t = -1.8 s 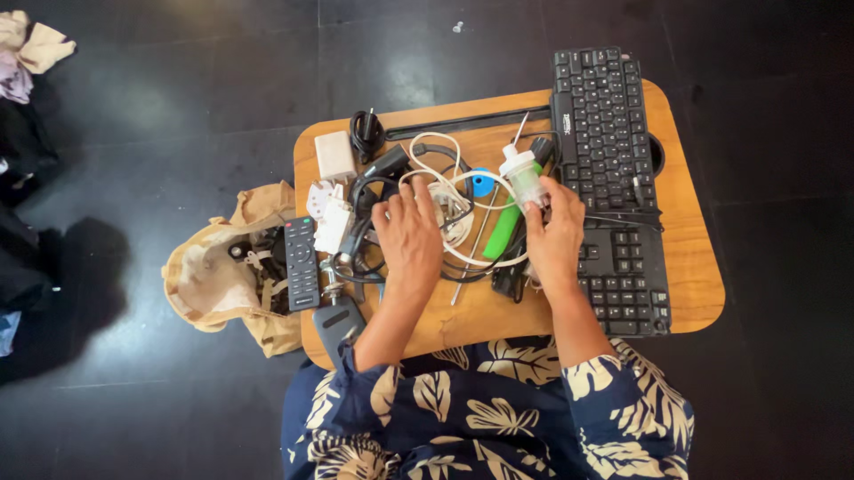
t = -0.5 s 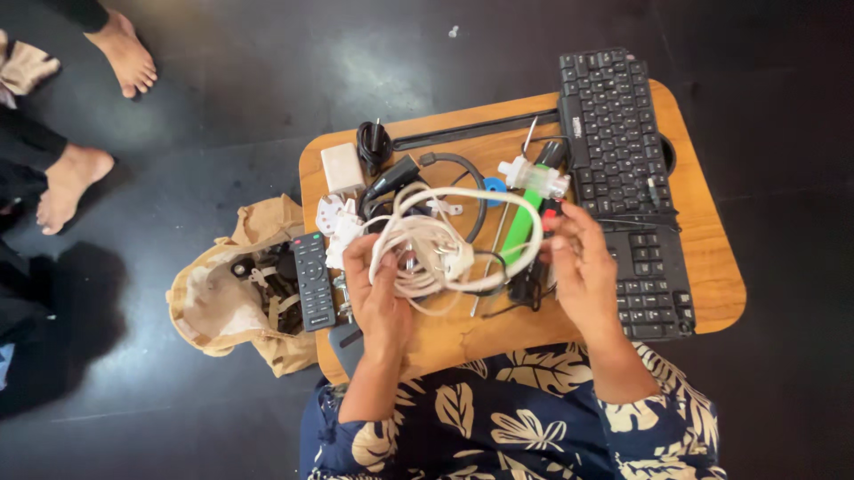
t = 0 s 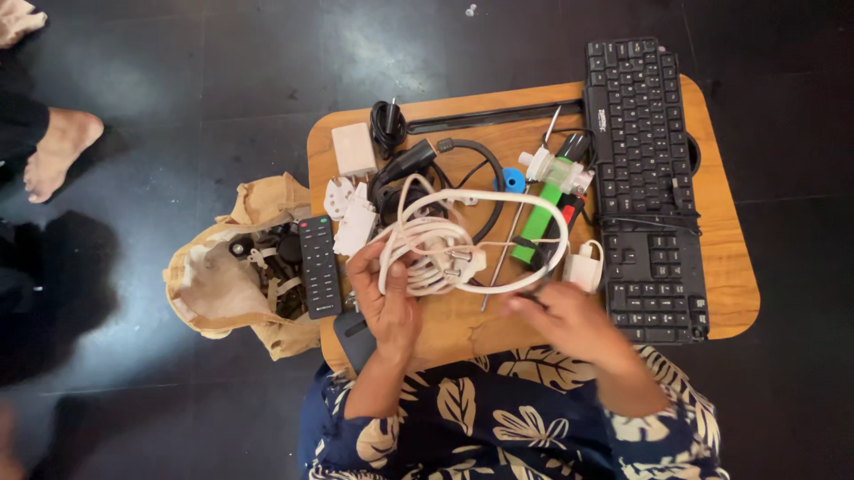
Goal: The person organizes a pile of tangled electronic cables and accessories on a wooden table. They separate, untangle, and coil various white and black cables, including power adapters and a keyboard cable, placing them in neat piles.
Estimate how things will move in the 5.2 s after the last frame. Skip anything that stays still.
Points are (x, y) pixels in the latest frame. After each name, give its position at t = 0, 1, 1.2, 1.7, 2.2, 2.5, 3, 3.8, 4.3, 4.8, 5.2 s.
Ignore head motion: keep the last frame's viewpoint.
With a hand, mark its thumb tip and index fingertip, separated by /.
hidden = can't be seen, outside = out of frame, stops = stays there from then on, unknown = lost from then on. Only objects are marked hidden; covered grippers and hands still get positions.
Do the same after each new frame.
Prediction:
thick white coiled power cord: (434, 251) (451, 242) (475, 244) (471, 243) (484, 249) (487, 251) (480, 244) (487, 261) (487, 263) (489, 263) (486, 270)
thin black keyboard cable: (527, 273) (619, 221) (587, 138) (589, 161) (627, 216) (757, 224) (645, 196) (613, 152) (603, 146) (595, 102) (573, 172)
green flashlight: (544, 208) (544, 208) (544, 208) (544, 208) (544, 208) (544, 208) (544, 208) (544, 208) (544, 208) (542, 224) (544, 232)
left hand: (398, 266)/(381, 244) (449, 265)/(449, 259) (493, 288)/(507, 274) (501, 288)/(516, 275) (516, 302)/(538, 283) (507, 301)/(536, 283) (499, 294)/(515, 277) (506, 296)/(515, 287) (506, 296)/(512, 282) stops
right hand: (516, 308)/(510, 306) (666, 188)/(655, 214) (603, 137)/(616, 157) (600, 144)/(591, 154) (659, 181)/(647, 177) (770, 196)/(762, 186) (715, 207)/(707, 185) (544, 162)/(546, 139) (535, 151)/(549, 145) (583, 99)/(578, 107) (566, 173)/(570, 163)

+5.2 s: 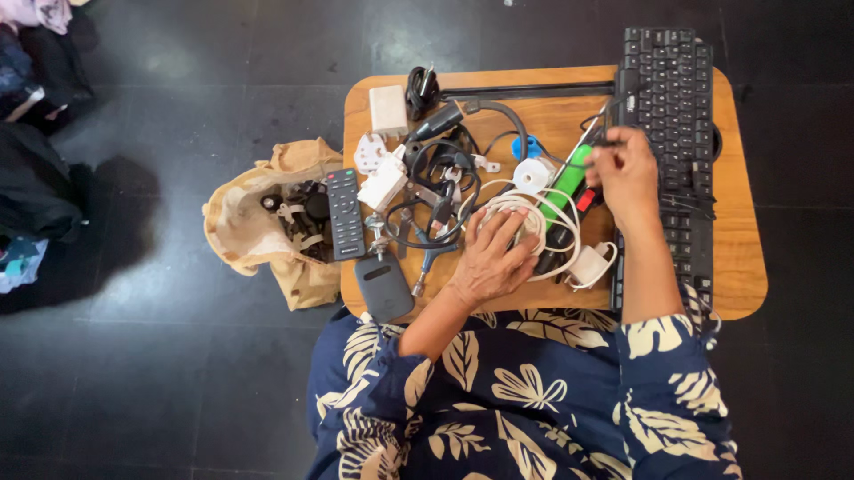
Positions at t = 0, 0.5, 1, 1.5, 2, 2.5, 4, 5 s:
thick white coiled power cord: (514, 227) (514, 228) (514, 228) (514, 228) (514, 228) (517, 229) (655, 168) (519, 203)
thin black keyboard cable: (607, 137) (678, 130) stops
black looped cable: (432, 197) (445, 193) (442, 186) (430, 180) (428, 182) (446, 186) (470, 200) (470, 200)
left hand: (533, 259)/(536, 239) (435, 205)/(436, 191) (435, 195)/(429, 179) (419, 201)/(416, 184) (387, 178)/(397, 168) (481, 243)/(475, 219) (399, 216)/(394, 202) (487, 194)/(483, 177)
right hand: (598, 148)/(603, 139) (601, 178)/(601, 164) (570, 186)/(571, 173) (559, 185)/(559, 171) (550, 195)/(546, 180) (495, 233)/(489, 202) (665, 195)/(667, 164) (645, 185)/(630, 181)

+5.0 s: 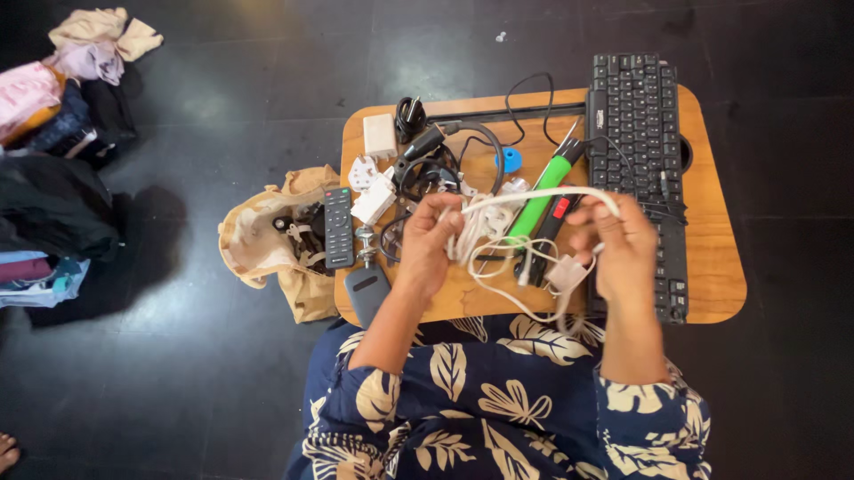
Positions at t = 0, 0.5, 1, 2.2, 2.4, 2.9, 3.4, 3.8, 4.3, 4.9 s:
thick white coiled power cord: (483, 224) (466, 201) (480, 212) (515, 195) stops
white charger with thin cable: (566, 275) (566, 275) (573, 270) (529, 254) (520, 260) (467, 240) (487, 244) (499, 252) (528, 276) (540, 252)
left hand: (459, 217)/(455, 202) (425, 209)/(413, 188) (467, 247)/(434, 201) (525, 290)/(518, 244) (521, 290)/(518, 247) (452, 239)/(462, 219) (490, 279)/(493, 234) (497, 292)/(494, 246) (517, 300)/(502, 271) (518, 291)/(516, 260)
right hand: (602, 205)/(590, 202) (706, 200)/(710, 180) (589, 270)/(588, 257) (566, 278)/(561, 270) (557, 284)/(552, 283) (686, 251)/(691, 269) (549, 305)/(540, 278) (507, 355)/(491, 334) (516, 303)/(523, 272) (570, 271)/(540, 275)

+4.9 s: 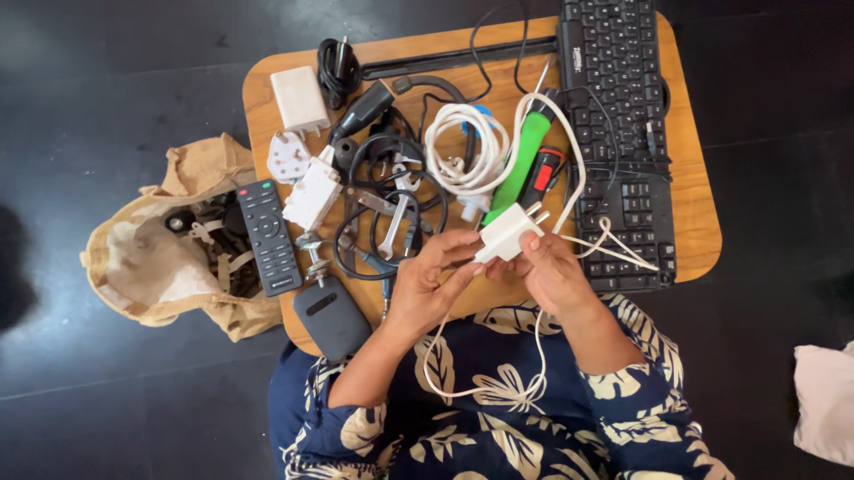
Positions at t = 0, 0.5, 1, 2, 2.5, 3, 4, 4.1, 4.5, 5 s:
white charger with thin cable: (508, 233) (468, 251) (464, 261) (458, 247) (474, 281) (385, 224) (448, 263) (448, 259) (421, 238) (409, 237)
left hand: (478, 267)/(473, 232) (466, 258)/(458, 226) (459, 265)/(451, 231) (447, 267)/(457, 226) (466, 293)/(472, 255) (387, 240)/(358, 210) (435, 273)/(419, 240) (436, 272)/(410, 226) (425, 257)/(396, 226) (403, 246)/(382, 225)
right hand: (534, 238)/(497, 240) (493, 272)/(488, 259) (496, 274)/(493, 284) (526, 311)/(526, 296) (485, 243)/(479, 239) (473, 337)/(469, 313) (465, 289)/(456, 268) (466, 297)/(458, 275) (456, 338)/(449, 316) (456, 350)/(449, 333)

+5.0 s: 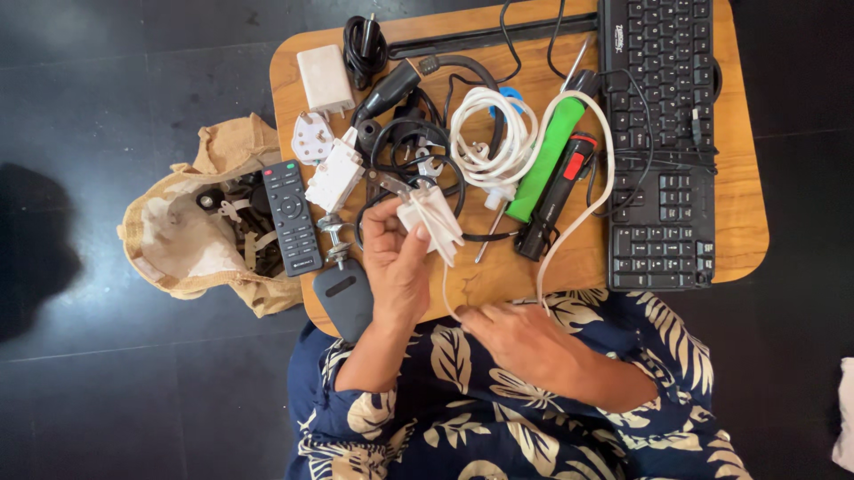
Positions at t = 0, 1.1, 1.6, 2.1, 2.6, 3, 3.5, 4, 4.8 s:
white charger with thin cable: (431, 219) (439, 216) (520, 292) (480, 264) (421, 204) (517, 285) (398, 240) (305, 230) (442, 211)
left hand: (425, 227)/(404, 205) (426, 221)/(422, 196) (504, 306)/(514, 268) (472, 279)/(471, 240) (423, 218)/(399, 192) (500, 297)/(507, 259) (383, 252)/(373, 213) (294, 237)/(283, 203) (443, 226)/(417, 201)
right hand: (474, 335)/(467, 318) (565, 410)/(535, 382) (619, 337)/(628, 326) (490, 253)/(483, 233) (478, 343)/(478, 325) (554, 262)/(553, 249) (447, 307)/(445, 301) (578, 248)/(573, 238) (463, 332)/(473, 316)

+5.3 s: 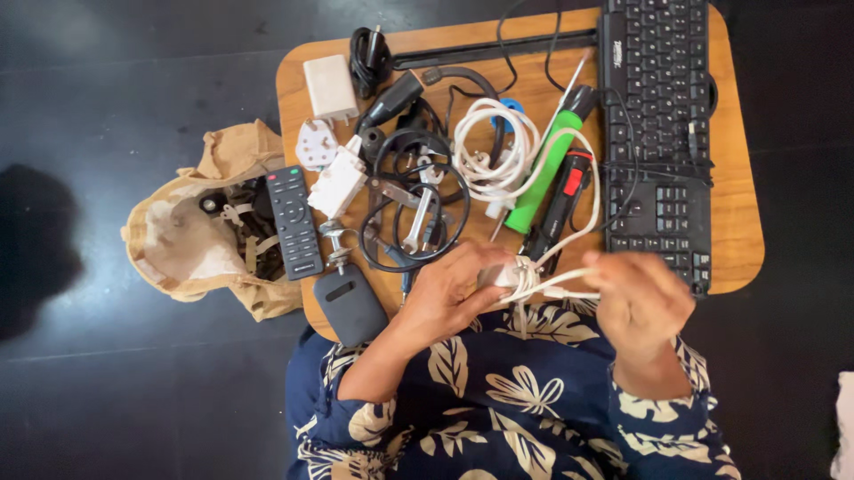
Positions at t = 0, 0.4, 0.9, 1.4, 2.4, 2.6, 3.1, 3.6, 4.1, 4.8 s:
white charger with thin cable: (518, 277) (493, 280) (464, 234) (489, 252) (490, 247) (494, 245) (486, 242) (493, 260) (485, 276) (496, 260)
left hand: (500, 291)/(506, 254) (479, 285)/(485, 246) (454, 244)/(441, 211) (481, 268)/(472, 230) (478, 254)/(473, 225) (483, 254)/(477, 222) (470, 246)/(481, 210) (479, 249)/(496, 226) (487, 255)/(497, 241) (501, 285)/(502, 229)
right hand: (600, 256)/(593, 248) (519, 245)/(506, 225) (508, 323)/(506, 316) (563, 279)/(569, 238) (520, 262)/(521, 245) (521, 262)/(522, 247) (509, 272)/(506, 257) (490, 280)/(505, 243) (504, 294)/(501, 267) (522, 268)/(517, 244)

